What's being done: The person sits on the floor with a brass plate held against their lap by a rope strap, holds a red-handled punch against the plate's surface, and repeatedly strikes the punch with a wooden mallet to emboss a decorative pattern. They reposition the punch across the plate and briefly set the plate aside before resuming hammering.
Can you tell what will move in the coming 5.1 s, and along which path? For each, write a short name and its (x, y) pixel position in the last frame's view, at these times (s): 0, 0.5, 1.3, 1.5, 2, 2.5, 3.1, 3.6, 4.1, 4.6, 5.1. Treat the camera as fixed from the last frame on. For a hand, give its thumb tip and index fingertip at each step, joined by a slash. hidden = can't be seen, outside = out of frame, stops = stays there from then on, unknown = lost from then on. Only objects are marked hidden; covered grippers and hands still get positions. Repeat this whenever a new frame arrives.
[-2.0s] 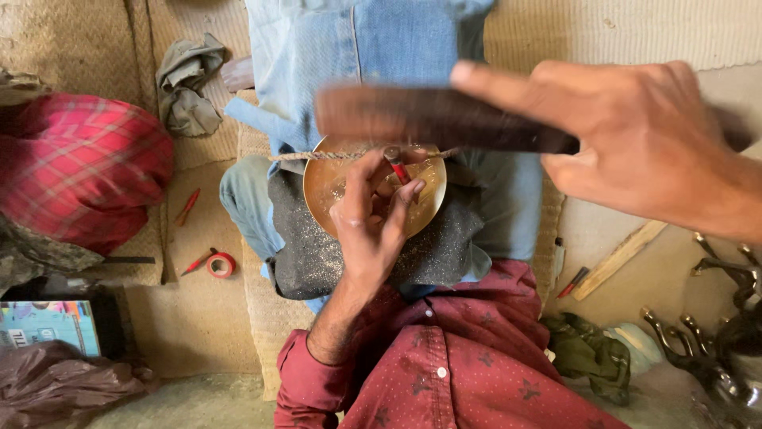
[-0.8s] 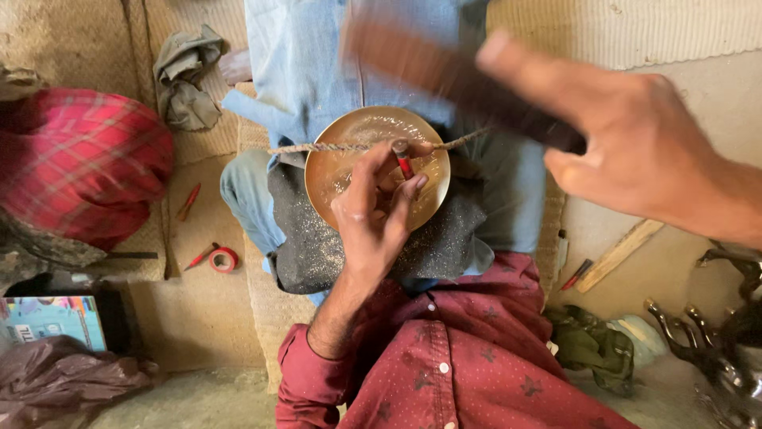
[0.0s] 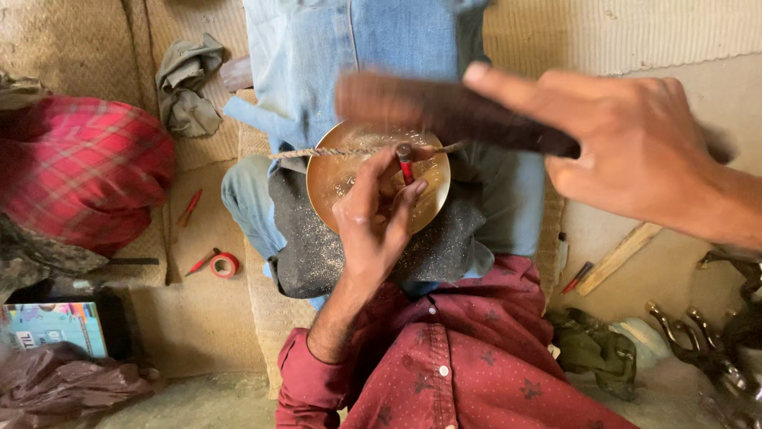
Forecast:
dark wooden mallet: (512, 120) (511, 124) (534, 141) (536, 142) (523, 118) (523, 117) (527, 146) (533, 147) (548, 136) (503, 138) (524, 102)
left hand: (416, 183)/(395, 145) (417, 185)/(398, 146) (421, 184)/(401, 151) (420, 187)/(404, 154) (421, 187)/(412, 149) (422, 189)/(416, 148) (422, 193)/(414, 152) (406, 188)/(386, 147) (409, 193)/(397, 157) (410, 192)/(396, 151) (414, 186)/(402, 146)
right hand: (564, 145)/(486, 86) (558, 160)/(490, 82) (571, 173)/(505, 100) (567, 177)/(510, 104) (557, 172)/(521, 75) (556, 171)/(523, 76) (572, 183)/(523, 113) (537, 198)/(559, 122) (513, 180)/(561, 115) (533, 174)/(507, 99) (533, 168)/(511, 75)

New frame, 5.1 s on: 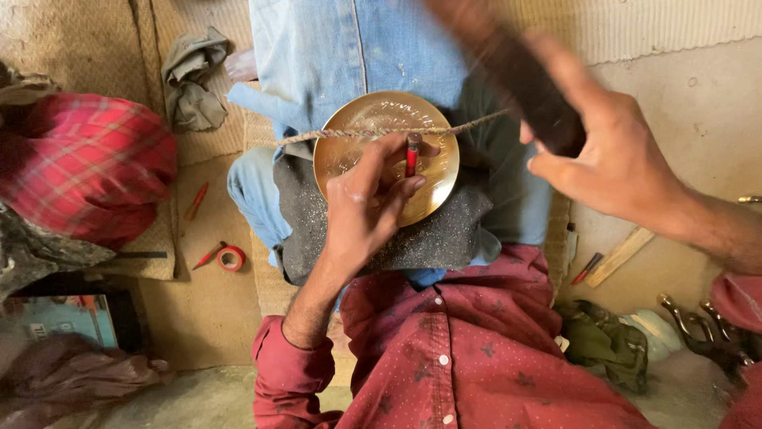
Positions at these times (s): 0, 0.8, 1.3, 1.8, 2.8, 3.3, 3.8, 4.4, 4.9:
dark wooden mallet: (530, 86) (535, 87) (513, 116) (527, 136) (551, 166) (562, 158) (534, 120) (499, 131) (500, 108)
red-handled metal punch: (412, 158) (418, 158) (421, 159) (420, 162) (420, 171) (381, 167) (394, 169) (394, 165) (397, 162)
left hand: (418, 175)/(406, 134) (421, 180)/(413, 137) (421, 180)/(414, 137) (420, 182)/(415, 139) (419, 185)/(418, 146) (396, 181)/(367, 143) (401, 186)/(392, 145) stops
right hand: (540, 154)/(517, 58) (533, 163)/(529, 48) (542, 154)/(527, 104) (569, 169)/(526, 94) (583, 181)/(550, 116) (501, 176)/(545, 145) (522, 166)/(575, 84) (538, 159)/(488, 94) (527, 155)/(499, 72)

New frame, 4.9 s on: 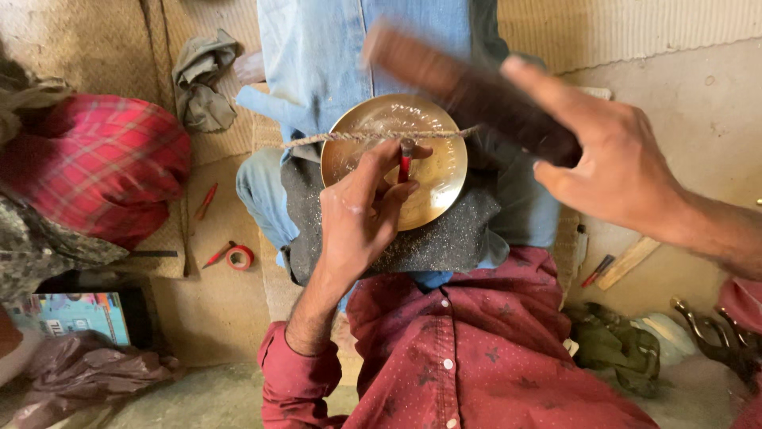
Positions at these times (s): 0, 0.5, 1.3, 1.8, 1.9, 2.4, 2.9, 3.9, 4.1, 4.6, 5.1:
dark wooden mallet: (510, 110) (540, 91) (516, 136) (516, 138) (565, 95) (528, 120) (530, 148) (573, 113) (565, 88) (463, 116) (456, 80)
red-handled metal punch: (405, 164) (409, 164) (414, 164) (416, 165) (417, 165) (418, 165) (418, 167) (380, 154) (373, 161) (385, 165) (387, 159)
left hand: (408, 185)/(399, 142) (410, 186)/(402, 143) (414, 187)/(408, 148) (416, 186)/(410, 149) (414, 187)/(408, 145) (412, 188)/(411, 146) (410, 191)/(413, 151) (398, 165)/(370, 137) (393, 166)/(361, 147) (400, 169)/(370, 151) (400, 171)/(377, 144)
right hand: (536, 157)/(508, 74) (545, 165)/(524, 62) (557, 167)/(514, 98) (554, 171)/(514, 97) (540, 168)/(540, 60) (552, 166)/(539, 74) (566, 177)/(534, 111) (528, 170)/(569, 139) (533, 153)/(583, 71) (513, 144)/(473, 63) (531, 136)/(455, 55)

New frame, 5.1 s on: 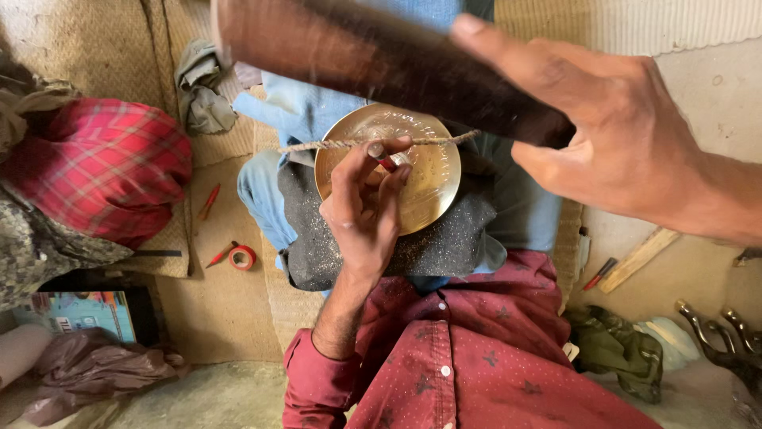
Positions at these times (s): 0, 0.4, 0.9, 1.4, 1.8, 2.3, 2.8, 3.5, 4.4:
dark wooden mallet: (452, 83) (459, 101) (487, 74) (515, 68) (491, 89) (483, 91) (522, 126) (500, 124) (540, 100)
red-handled metal punch: (386, 161) (388, 161) (391, 161) (393, 163) (394, 166) (394, 161) (398, 163) (401, 161) (405, 162)
left hand: (399, 172)/(375, 146) (403, 169)/(379, 142) (400, 170)/(380, 144) (401, 170)/(385, 145) (406, 172)/(386, 146) (407, 171)/(385, 143) (407, 169)/(388, 154) (407, 172)/(394, 140) (408, 174)/(399, 142)
right hand: (529, 139)/(450, 59) (541, 131)/(455, 57) (534, 133)/(458, 40) (560, 135)/(464, 92) (524, 120)/(534, 26) (528, 142)/(471, 66) (565, 144)/(484, 72) (555, 148)/(488, 85) (556, 169)/(522, 70)

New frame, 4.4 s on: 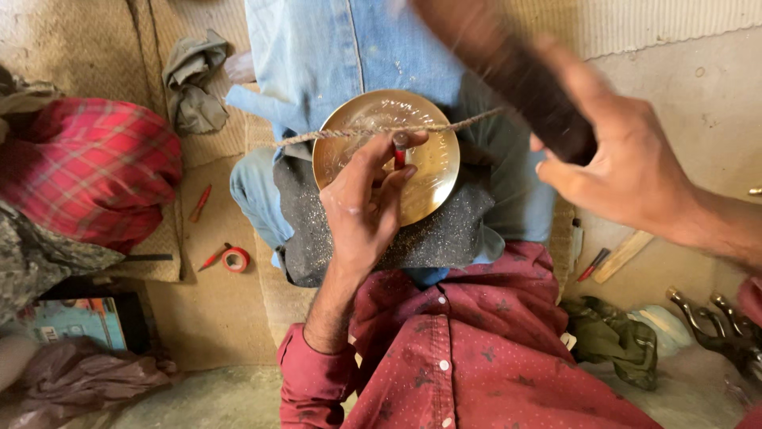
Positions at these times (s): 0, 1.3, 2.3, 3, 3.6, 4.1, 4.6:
dark wooden mallet: (532, 92) (505, 120) (528, 133) (591, 87) (497, 128) (509, 85) (511, 129)
red-handled metal punch: (400, 156) (405, 155) (380, 153) (384, 162) (388, 163) stops
left hand: (404, 169)/(394, 136) (405, 171)/(401, 135) (392, 165)/(374, 129) (394, 172)/(376, 142) (396, 171)/(381, 143) (393, 174)/(381, 144) (396, 173)/(388, 147)
right hand: (549, 159)/(514, 61) (540, 153)/(500, 72) (533, 162)/(561, 94) (551, 136)/(635, 52) (533, 162)/(505, 94) (556, 140)/(482, 99) (551, 150)/(489, 92)

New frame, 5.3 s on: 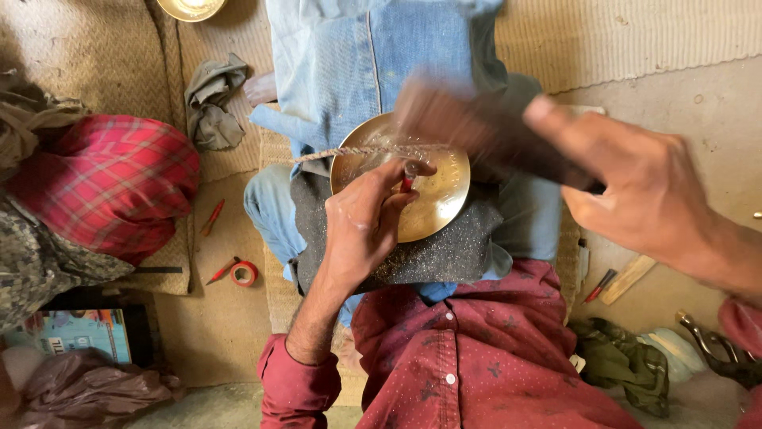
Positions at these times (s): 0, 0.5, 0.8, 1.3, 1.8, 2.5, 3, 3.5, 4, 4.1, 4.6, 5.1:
dark wooden mallet: (530, 145) (527, 160) (535, 134) (511, 122) (511, 116) (512, 147) (523, 141) (507, 141) (509, 140) (563, 96) (589, 85) (541, 99)
left hand: (403, 196)/(409, 167) (402, 189)/(388, 153) (401, 191)/(398, 155) (400, 190)/(392, 160) (401, 187)/(394, 156) (401, 187)/(408, 156) (403, 184)/(405, 152) stops
right hand: (566, 177)/(528, 111) (567, 170)/(523, 128) (568, 145)/(559, 88) (525, 169)/(520, 89) (539, 167)/(488, 111) (553, 159)/(512, 112) (555, 155)/(534, 97) (536, 168)/(508, 115) (537, 165)/(515, 97) (536, 163)/(583, 58) (529, 167)/(564, 75) (535, 170)/(527, 91)

